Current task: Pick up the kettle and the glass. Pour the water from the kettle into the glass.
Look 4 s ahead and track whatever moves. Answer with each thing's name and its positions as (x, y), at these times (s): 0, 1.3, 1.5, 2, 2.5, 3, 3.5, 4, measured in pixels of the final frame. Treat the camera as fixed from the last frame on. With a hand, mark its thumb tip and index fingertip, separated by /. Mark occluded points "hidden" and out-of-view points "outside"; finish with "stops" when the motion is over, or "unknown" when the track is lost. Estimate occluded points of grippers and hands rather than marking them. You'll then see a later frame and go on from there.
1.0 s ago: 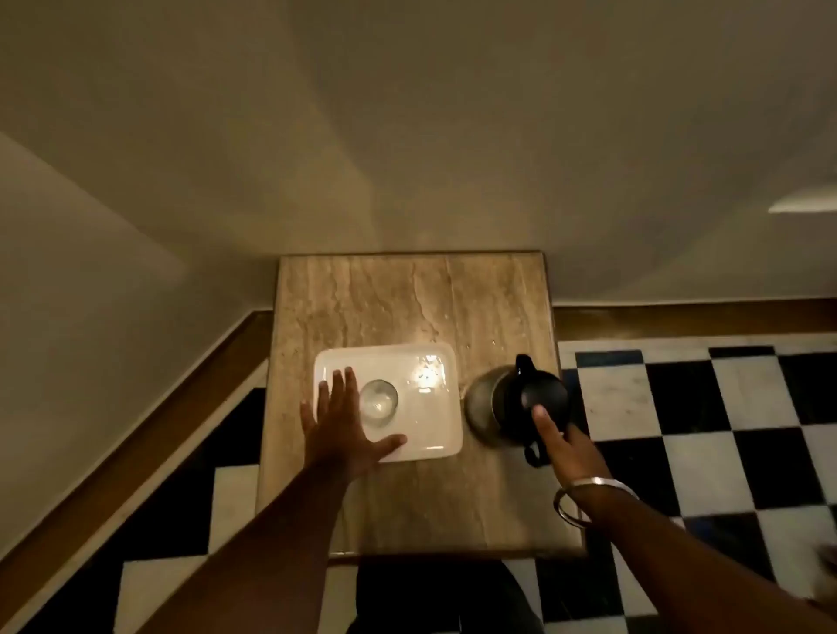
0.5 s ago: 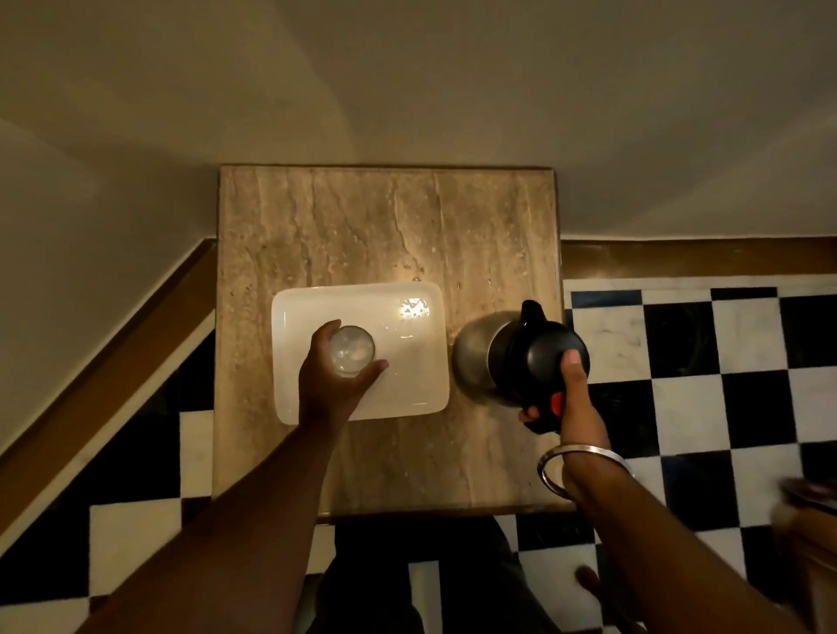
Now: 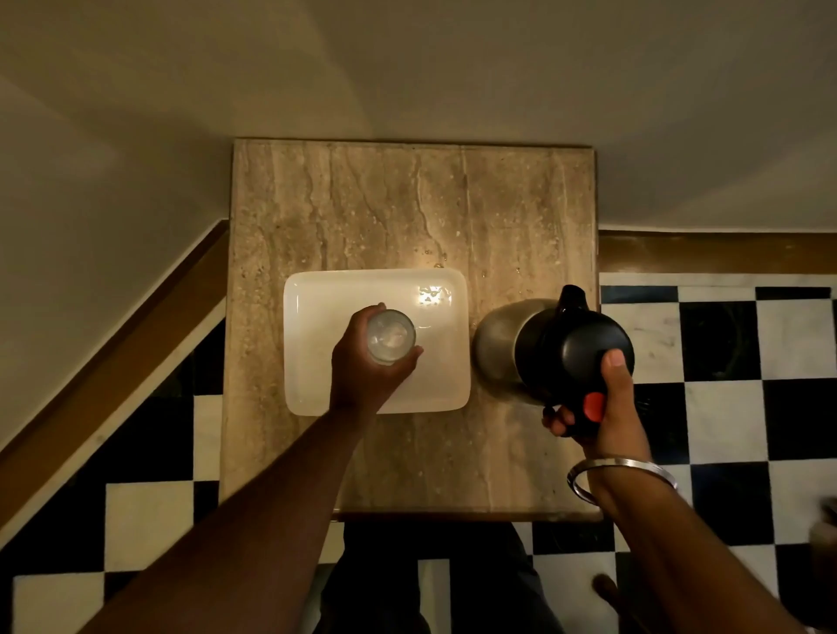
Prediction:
small clear drinking glass: (390, 336) (497, 455) hidden hidden hidden hidden hidden hidden
left hand: (425, 347)/(382, 307) (658, 558)/(473, 322) unknown

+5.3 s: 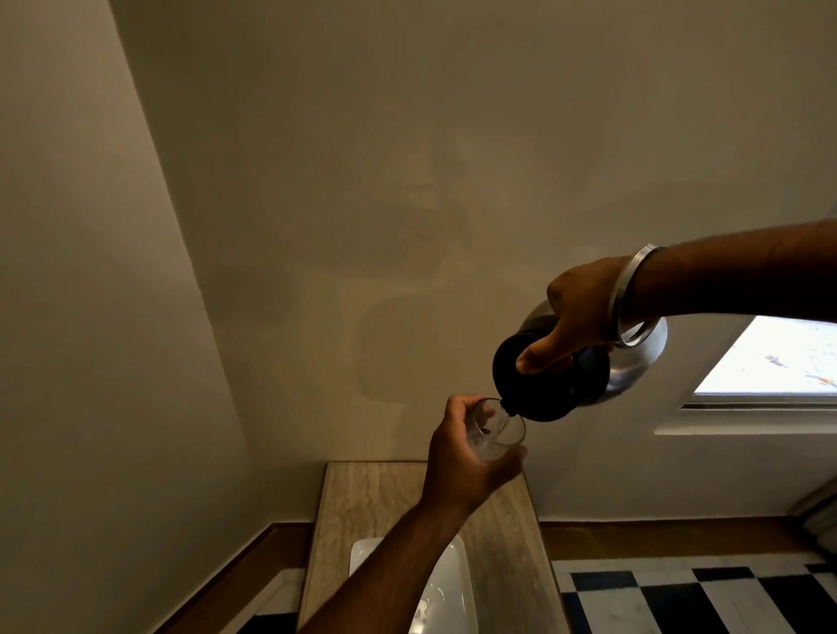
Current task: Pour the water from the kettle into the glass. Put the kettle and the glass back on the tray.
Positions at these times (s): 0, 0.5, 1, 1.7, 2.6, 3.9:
small clear drinking glass: hidden hidden (506, 428) (509, 432) (496, 465) (421, 580)
steel kettle with black lid: hidden hidden (589, 359) (596, 360) (579, 436) (525, 573)

